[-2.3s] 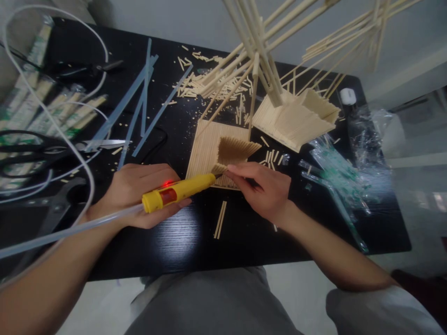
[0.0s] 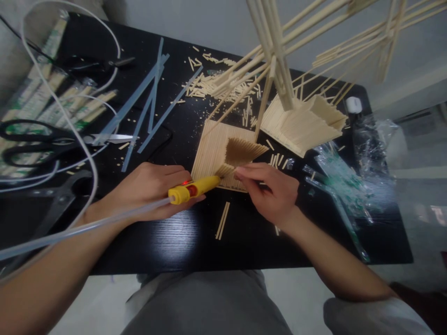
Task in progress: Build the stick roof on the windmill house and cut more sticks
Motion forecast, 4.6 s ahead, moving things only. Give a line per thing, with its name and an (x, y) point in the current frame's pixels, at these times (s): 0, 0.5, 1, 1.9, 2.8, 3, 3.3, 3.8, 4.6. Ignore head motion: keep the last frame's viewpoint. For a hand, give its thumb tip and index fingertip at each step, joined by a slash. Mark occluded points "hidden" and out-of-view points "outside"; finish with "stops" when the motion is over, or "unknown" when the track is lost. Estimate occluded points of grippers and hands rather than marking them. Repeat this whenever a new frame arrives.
yellow hot glue gun: (193, 189) (163, 161) (198, 143) (197, 145) (197, 145) (191, 144) (180, 146) (183, 147) (185, 148)
left hand: (197, 198)/(182, 197) (184, 170)/(182, 171) (225, 157)/(208, 156) (225, 158)/(210, 158) (225, 158)/(210, 158) (220, 156)/(205, 157) (208, 156)/(194, 154) stops
right hand: (241, 174)/(235, 175) (240, 174)/(234, 174) (239, 174)/(233, 175) (232, 174)/(240, 160) (246, 171)/(253, 160) (252, 166)/(259, 159) (255, 169)/(267, 159) (253, 171)/(261, 162) (247, 180)/(256, 180)

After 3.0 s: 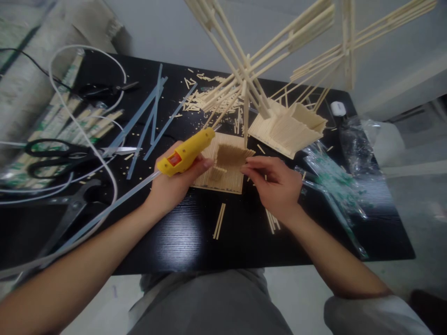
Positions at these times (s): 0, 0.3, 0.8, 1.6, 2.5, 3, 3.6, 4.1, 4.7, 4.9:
yellow hot glue gun: (186, 152) (177, 154) (179, 155) (181, 155) (181, 155) (183, 157) (184, 159) (183, 159) (182, 156) (179, 155)
bunch of cut wooden sticks: (272, 221) (272, 221) (272, 221) (272, 221) (272, 221) (272, 221) (272, 221) (272, 221) (273, 210) (273, 209)
left hand: (212, 161)/(199, 163) (201, 162)/(189, 161) (203, 161)/(189, 162) (203, 161)/(189, 162) (202, 160)/(190, 162) (203, 162)/(189, 163) (204, 163)/(190, 163) (203, 162)/(189, 163) (202, 163)/(187, 161) (200, 162)/(186, 160)
right hand: (242, 169)/(246, 162) (245, 171)/(253, 162) (243, 173)/(249, 164) (238, 182)/(246, 181) (257, 165)/(251, 165) (239, 176)/(246, 170) (258, 162)/(257, 155) (274, 148)/(273, 146) (269, 207)/(278, 195) (270, 206)/(271, 197)

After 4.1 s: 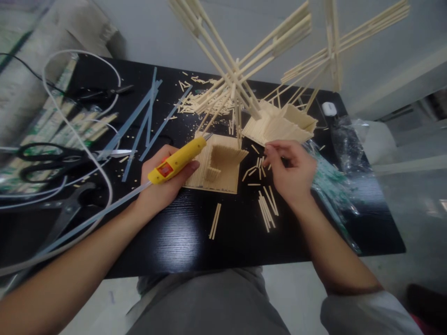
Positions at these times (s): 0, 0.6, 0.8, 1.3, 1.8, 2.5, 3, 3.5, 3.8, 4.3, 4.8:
yellow hot glue gun: (177, 160) (176, 158) (174, 157) (174, 159) (173, 159) (167, 151) (174, 192) (183, 204) (183, 202) (183, 203) (174, 199)
short wooden stick: (217, 221) (217, 221) (217, 221) (217, 221) (217, 221) (218, 224) (231, 172) (229, 172) (228, 174) (225, 178) (219, 175)
bunch of cut wooden sticks: (267, 208) (267, 208) (266, 207) (257, 206) (251, 207) (249, 217) stops
left hand: (198, 163)/(184, 164) (196, 164)/(182, 163) (195, 163)/(181, 161) (196, 165)/(181, 162) (195, 165)/(181, 162) (183, 158)/(180, 156) (184, 206)/(181, 193) (185, 207)/(183, 199) (185, 208)/(182, 197) (184, 210)/(181, 199) (184, 208)/(177, 195)
right hand: (267, 148)/(266, 146) (264, 206)/(273, 194) (265, 205)/(266, 196) (252, 206)/(257, 205) (246, 202)/(253, 192) (214, 233)/(217, 211) (229, 175)/(233, 174) (228, 178)/(229, 175) (227, 180)/(228, 179) (225, 181)/(224, 182) (221, 180)/(219, 171)

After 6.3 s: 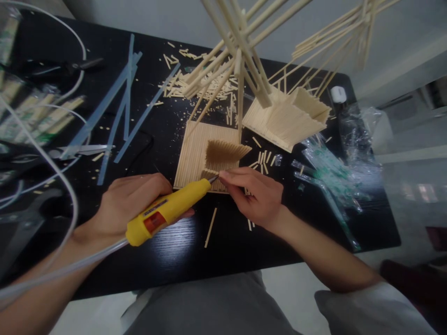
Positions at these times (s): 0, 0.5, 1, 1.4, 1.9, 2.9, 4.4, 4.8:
yellow hot glue gun: (169, 210) (171, 208) (173, 207) (175, 205) (176, 202) (181, 203) (153, 188) (156, 182)
left hand: (186, 205)/(168, 201) (185, 204)/(165, 201) (186, 206)/(162, 204) (185, 206)/(161, 205) (189, 206)/(159, 205) (188, 210)/(173, 202) (169, 192)/(155, 189) (170, 185)/(154, 184)
right hand: (226, 181)/(220, 181) (226, 180)/(218, 179) (228, 180)/(218, 179) (228, 180)/(218, 179) (229, 180)/(219, 178) (223, 180)/(214, 174) (214, 184)/(214, 170) (212, 185)/(216, 171)

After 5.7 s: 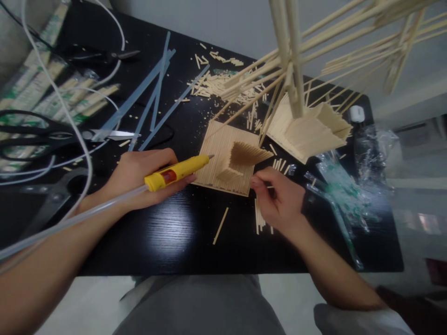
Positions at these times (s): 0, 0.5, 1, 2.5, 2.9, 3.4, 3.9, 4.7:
yellow hot glue gun: (177, 171) (175, 168) (174, 165) (176, 180) (191, 193) hidden hidden (195, 184)
short wooden stick: (220, 226) (220, 226) (220, 227) (255, 179) (252, 170) (236, 179) (232, 184) (231, 183)
left hand: (190, 177)/(175, 175) (190, 172)/(173, 174) (181, 172)/(175, 164) (180, 188)/(184, 186) (192, 198)/(191, 195) unknown
right hand: (255, 179)/(251, 185) (252, 181)/(246, 193) (211, 244)/(218, 212) (255, 189)/(252, 161) (249, 177)/(252, 159) (238, 179)/(235, 167) (234, 181)/(231, 174) (233, 181)/(231, 174)

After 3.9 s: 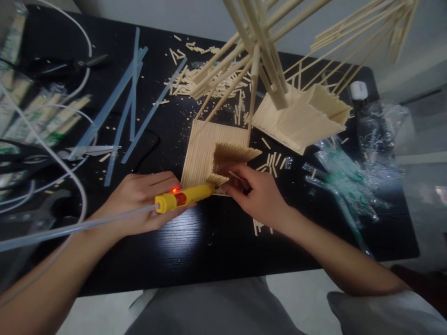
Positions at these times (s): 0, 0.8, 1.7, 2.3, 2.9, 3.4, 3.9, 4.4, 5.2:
yellow hot glue gun: hidden (182, 193) (182, 190) (182, 190) (184, 192) (182, 191) (181, 191) (179, 196) (187, 202)
short wooden stick: (223, 187) (222, 186) (222, 185) (222, 185) (224, 184) (224, 184) (224, 183) (239, 176) (242, 178)
right hand: (225, 184)/(221, 177) (224, 184)/(221, 177) (224, 184)/(221, 177) (224, 184)/(217, 181) (224, 183)/(219, 185) (224, 184)/(219, 184) (224, 184)/(222, 189) (248, 180)/(229, 179) (246, 176)/(242, 171)

